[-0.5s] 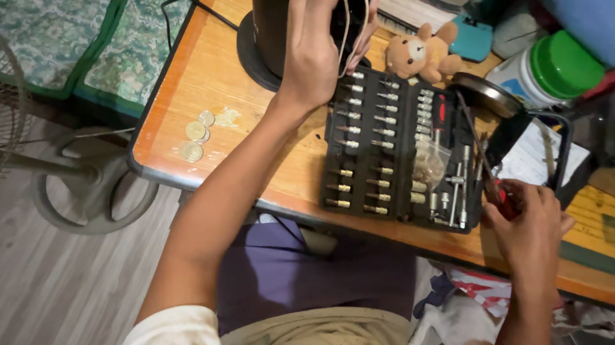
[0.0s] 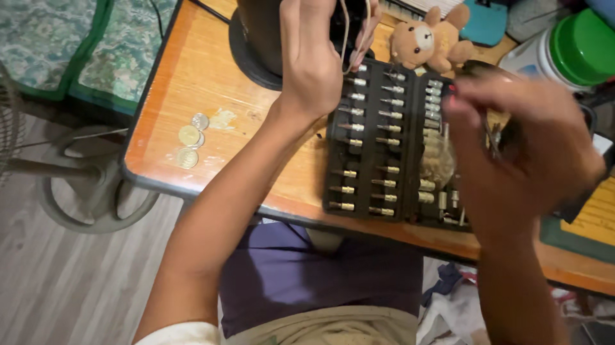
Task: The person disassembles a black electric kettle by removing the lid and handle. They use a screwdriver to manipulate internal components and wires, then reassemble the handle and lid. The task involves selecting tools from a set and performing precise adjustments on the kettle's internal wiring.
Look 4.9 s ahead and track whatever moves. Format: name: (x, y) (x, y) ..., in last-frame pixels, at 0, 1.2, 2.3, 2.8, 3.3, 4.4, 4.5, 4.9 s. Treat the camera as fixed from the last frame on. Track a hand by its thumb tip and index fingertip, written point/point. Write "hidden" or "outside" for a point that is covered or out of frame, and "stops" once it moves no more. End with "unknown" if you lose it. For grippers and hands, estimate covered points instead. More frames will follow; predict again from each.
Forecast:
black electric kettle: (271, 34) (246, 24) hidden hidden hidden (262, 43) (262, 43) (269, 43)
black kettle switch with white wires: hidden outside hidden (377, 147) hidden (426, 20) (432, 25) (440, 25)
left hand: (339, 8)/(365, 1) outside unknown
right hand: (471, 109)/(476, 98) outside (339, 137)/(340, 126) (352, 147)/(357, 140) (360, 135)/(364, 131) (456, 19)/(441, 22) (461, 24)/(441, 19) (469, 13)/(452, 33)

